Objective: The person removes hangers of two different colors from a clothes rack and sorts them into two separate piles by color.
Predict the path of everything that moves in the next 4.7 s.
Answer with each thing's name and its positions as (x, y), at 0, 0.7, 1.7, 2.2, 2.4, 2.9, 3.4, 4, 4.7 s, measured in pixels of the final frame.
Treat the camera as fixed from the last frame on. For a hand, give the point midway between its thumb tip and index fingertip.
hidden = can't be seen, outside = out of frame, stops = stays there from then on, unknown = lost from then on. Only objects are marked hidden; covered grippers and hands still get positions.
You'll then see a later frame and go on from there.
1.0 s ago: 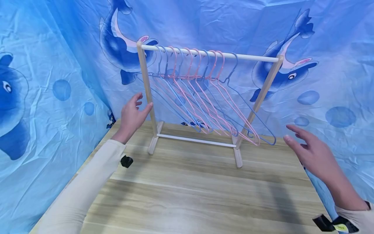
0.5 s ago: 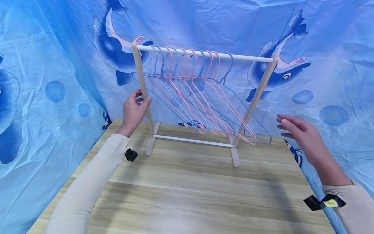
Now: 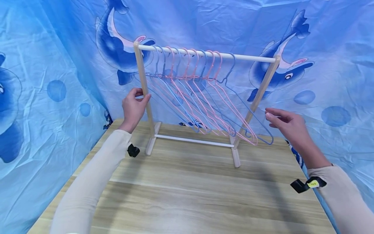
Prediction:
blue wire hanger: (231, 101) (231, 101) (233, 101) (240, 94) (245, 93) (256, 102) (265, 111) (271, 128) (268, 149)
right hand: (265, 112) (249, 110) (253, 109) (264, 103) (271, 103) (288, 112) (303, 124) (311, 142) (310, 165)

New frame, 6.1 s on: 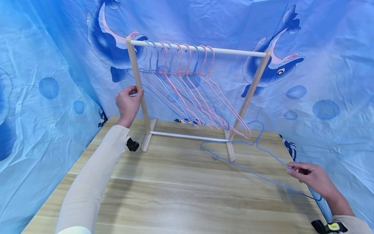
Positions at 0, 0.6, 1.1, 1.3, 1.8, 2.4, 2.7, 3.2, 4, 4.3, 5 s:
blue wire hanger: (255, 158) (252, 158) (249, 165) (247, 168) (246, 172) stops
right hand: (288, 170) (283, 168) (280, 172) (278, 175) (275, 178) (273, 180) (274, 168) (269, 131) (235, 102) (227, 97) (220, 96)

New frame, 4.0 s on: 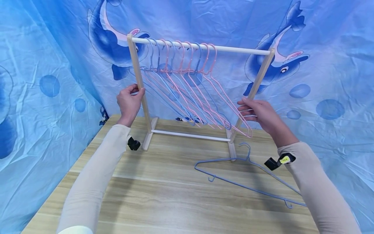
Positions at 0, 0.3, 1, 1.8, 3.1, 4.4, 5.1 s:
pink wire hanger: (215, 95) (215, 95) (217, 95) (225, 87) (247, 108) (233, 137) (221, 144)
right hand: (238, 101) (229, 96) (222, 95) (235, 87) (264, 108) (252, 137) (235, 145)

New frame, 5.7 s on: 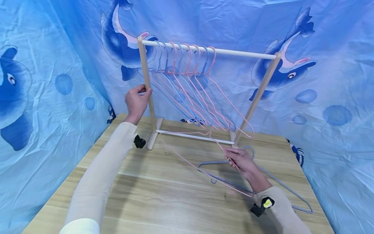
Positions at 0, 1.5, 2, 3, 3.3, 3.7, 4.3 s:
pink wire hanger: (207, 151) (169, 164) (161, 164) (154, 169) stops
right hand: (220, 152) (181, 159) (172, 158) (165, 163) (165, 164) (166, 164) (184, 155)

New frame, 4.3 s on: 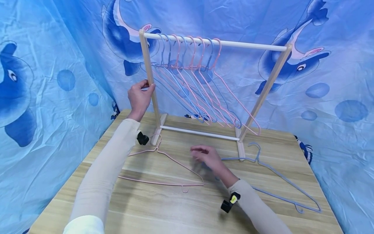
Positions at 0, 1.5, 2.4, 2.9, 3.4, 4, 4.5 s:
pink wire hanger: (219, 91) (219, 91) (219, 91) (221, 91) (232, 82) (244, 93) (248, 107)
right hand: (188, 151) (247, 97) (226, 91) (231, 88) (244, 83) (261, 98) (266, 111)

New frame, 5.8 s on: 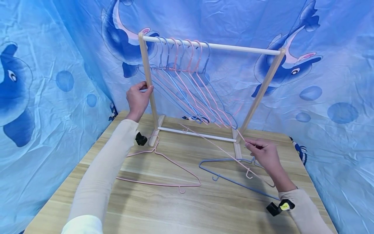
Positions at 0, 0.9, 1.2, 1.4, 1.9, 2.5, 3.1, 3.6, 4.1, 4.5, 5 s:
pink wire hanger: (226, 137) (198, 149) (184, 152) (177, 155) (157, 160) (154, 161) (154, 163) (154, 164) stops
right hand: (243, 142) (213, 153) (198, 155) (191, 156) (171, 159) (166, 162) (166, 163) (166, 165) (167, 165) (178, 158) (214, 152)

